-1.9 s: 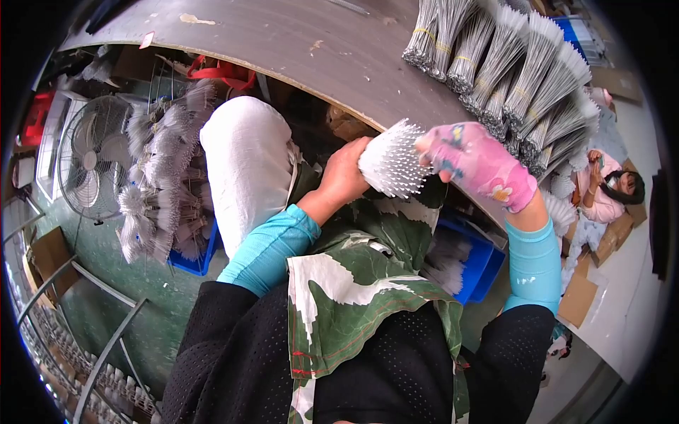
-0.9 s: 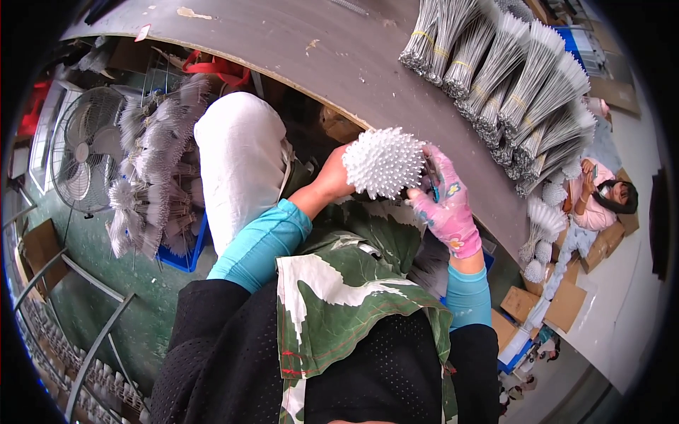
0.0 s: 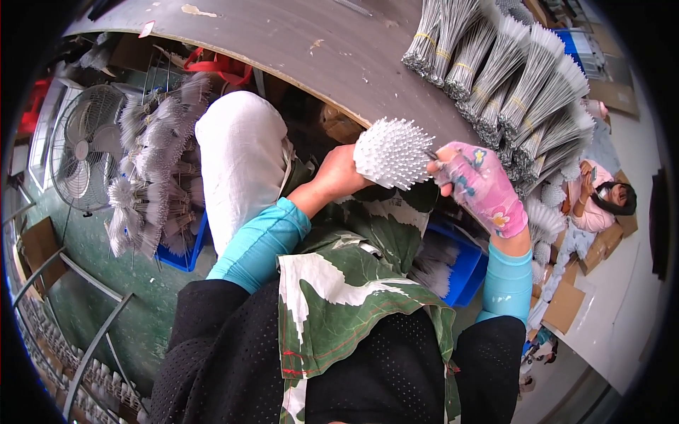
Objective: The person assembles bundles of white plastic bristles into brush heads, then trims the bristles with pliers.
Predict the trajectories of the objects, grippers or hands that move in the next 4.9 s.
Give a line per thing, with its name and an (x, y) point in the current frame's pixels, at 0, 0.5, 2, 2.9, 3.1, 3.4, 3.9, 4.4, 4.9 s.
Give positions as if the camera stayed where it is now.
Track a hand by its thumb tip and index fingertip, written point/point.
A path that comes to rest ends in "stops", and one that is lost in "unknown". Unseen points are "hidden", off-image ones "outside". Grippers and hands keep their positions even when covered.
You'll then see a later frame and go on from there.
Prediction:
bundle of white bristle brushes: (394, 155) (418, 189) (417, 210) (426, 205) (420, 200) (421, 206) (430, 206) (411, 201) (396, 224)
small blue-handled snips: (436, 159) (483, 213) (449, 210) (469, 213) (445, 214) (446, 213) (504, 181) (464, 214) (442, 241)
left hand: (382, 174)/(378, 152) (394, 226)/(404, 201) (409, 222)/(409, 203) (411, 213)/(413, 209) (409, 217)/(407, 209) (409, 220)/(410, 217) (408, 207)/(416, 213) (390, 197)/(392, 202) (377, 241)/(371, 228)
right hand: (438, 155)/(432, 172) (465, 211)/(468, 190) (431, 213)/(431, 196) (450, 212)/(447, 195) (429, 220)/(431, 199) (426, 224)/(426, 202) (484, 166)/(482, 170) (441, 208)/(446, 198) (422, 240)/(427, 223)

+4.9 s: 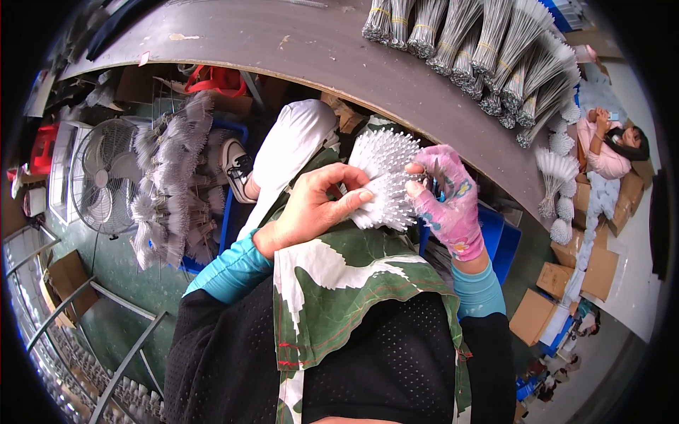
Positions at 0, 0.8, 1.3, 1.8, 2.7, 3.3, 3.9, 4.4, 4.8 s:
bundle of white bristle brushes: (384, 178) (396, 158) (398, 144) stops
small blue-handled snips: (434, 185) (442, 152) (439, 133) (446, 137) (442, 135) (464, 191) (429, 187) (430, 185) (449, 192)
left hand: (368, 197)/(362, 188) (391, 182)/(391, 169) (399, 168)/(391, 156) (408, 164)/(407, 150) (408, 162)/(403, 152) (406, 164)/(408, 165) (403, 172)/(407, 177) stops
right hand: (413, 189)/(414, 170) (421, 154)/(423, 141) (419, 127)/(420, 121) (422, 143)/(426, 131) (420, 134)/(421, 127) (460, 161)/(448, 161) (419, 185)/(412, 202) (420, 191)/(414, 198) (444, 184)/(435, 203)

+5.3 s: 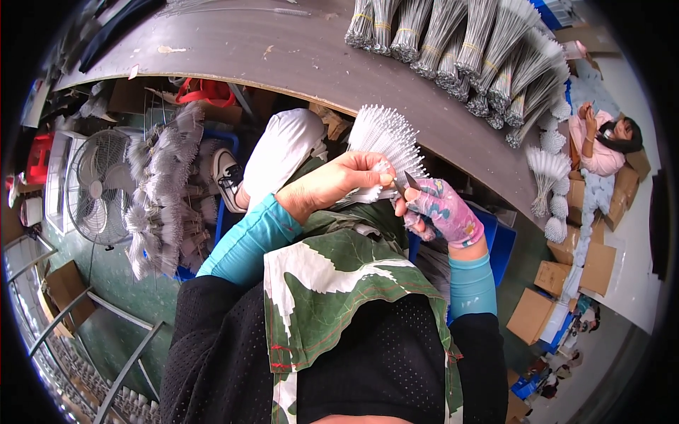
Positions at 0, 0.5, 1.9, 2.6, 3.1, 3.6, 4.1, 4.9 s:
bundle of white bristle brushes: (384, 148) (381, 147) (372, 145) (371, 142) (371, 143) (364, 129) (363, 145) (359, 142)
small blue-handled snips: (411, 191) hidden (426, 148) (424, 156) (422, 164) (444, 163) (426, 160) (411, 170)
left hand: (390, 178)/(393, 184) (388, 179)/(390, 182) (397, 66)/(403, 59) outside (372, 206)/(337, 146) (367, 162)/(360, 135) (355, 161)/(358, 146) (356, 163)/(358, 137)
right hand: (407, 191)/(402, 211) (460, 176)/(447, 173) (414, 138)/(412, 130) (413, 147)/(414, 135) (408, 154)/(409, 143) (430, 156)/(424, 142) (405, 158)/(404, 140) (394, 171)/(393, 146)

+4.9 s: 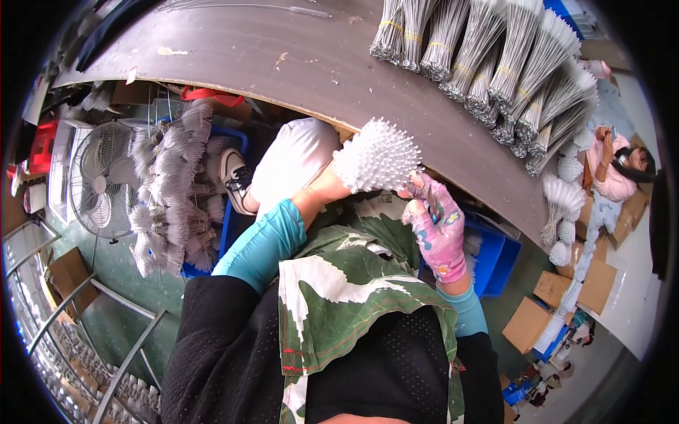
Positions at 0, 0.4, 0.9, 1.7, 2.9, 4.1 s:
bundle of white bristle brushes: (378, 157) (376, 157) (371, 147) (368, 143) (406, 144) (385, 163)
small blue-handled snips: (432, 202) (452, 185) (448, 162) (437, 148) (469, 186) (434, 184)
left hand: (373, 178)/(377, 151) (380, 191)/(381, 154) (370, 189)/(374, 157) (369, 180)/(374, 150) (396, 198)/(399, 151) (375, 152)/(379, 150)
right hand: (415, 202)/(416, 174) (435, 178)/(433, 163) (426, 155)/(420, 142) (417, 147)/(409, 145) (429, 184)/(452, 132) (411, 193)/(429, 150)

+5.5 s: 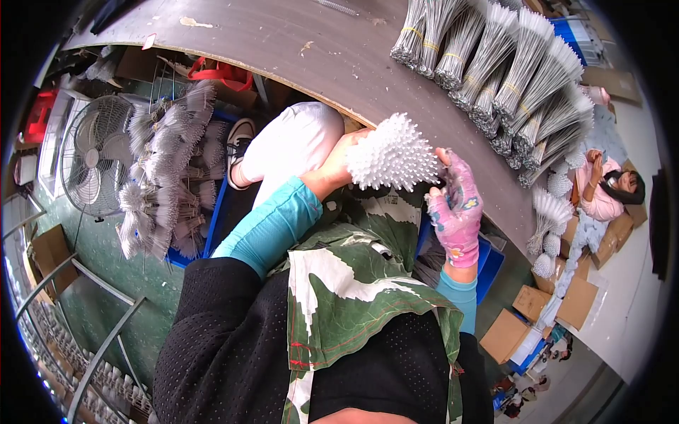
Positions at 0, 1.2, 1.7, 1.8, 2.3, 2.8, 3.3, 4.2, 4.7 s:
bundle of white bristle brushes: (390, 155) (394, 156) (394, 155) (394, 155) (394, 155) (399, 157) stops
small blue-handled snips: (445, 191) (391, 209) (391, 209) (391, 209) (391, 209) (386, 213) (383, 209) (380, 207) (386, 218)
left hand: (380, 157)/(388, 148) (377, 154)/(374, 136) (377, 152)/(374, 135) unknown
right hand: (433, 190)/(448, 154) (395, 209)/(382, 212) (395, 208)/(381, 211) (394, 206)/(380, 209) (394, 209)/(380, 212) (394, 214)/(378, 218) (389, 205)/(372, 211) (385, 203)/(374, 208) (393, 218)/(375, 222)

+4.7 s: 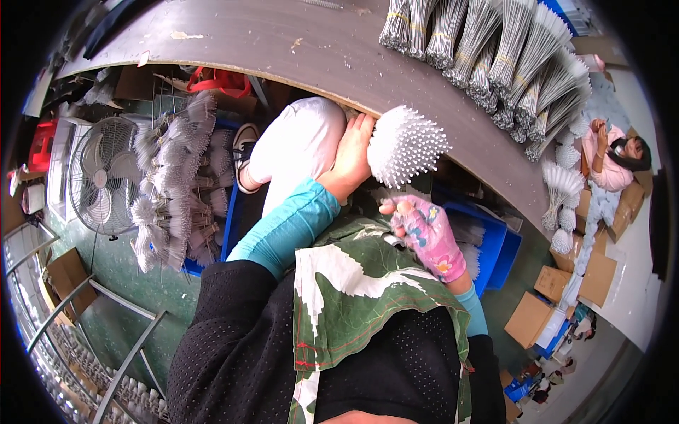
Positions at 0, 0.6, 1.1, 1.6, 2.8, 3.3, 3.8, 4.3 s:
bundle of white bristle brushes: (405, 146) (396, 131) (396, 126) (409, 137) (377, 132) (381, 138) (376, 134) (378, 127)
small blue-handled snips: (395, 204) (460, 162) (452, 149) (481, 165) (439, 109) (438, 122) (434, 123) (529, 16)
left hand: (382, 142)/(377, 119) (384, 147)/(394, 130) (394, 166)/(394, 123) (402, 186)/(410, 147) (367, 170)/(381, 141) (376, 167)/(385, 145) (374, 166)/(387, 143) (380, 156)/(381, 134)
right hand: (402, 203)/(384, 209) (431, 166)/(448, 135) (420, 151)/(435, 123) (460, 162)/(466, 141) (414, 127)/(408, 113) (412, 132)/(408, 122) (408, 117)/(405, 112) unknown

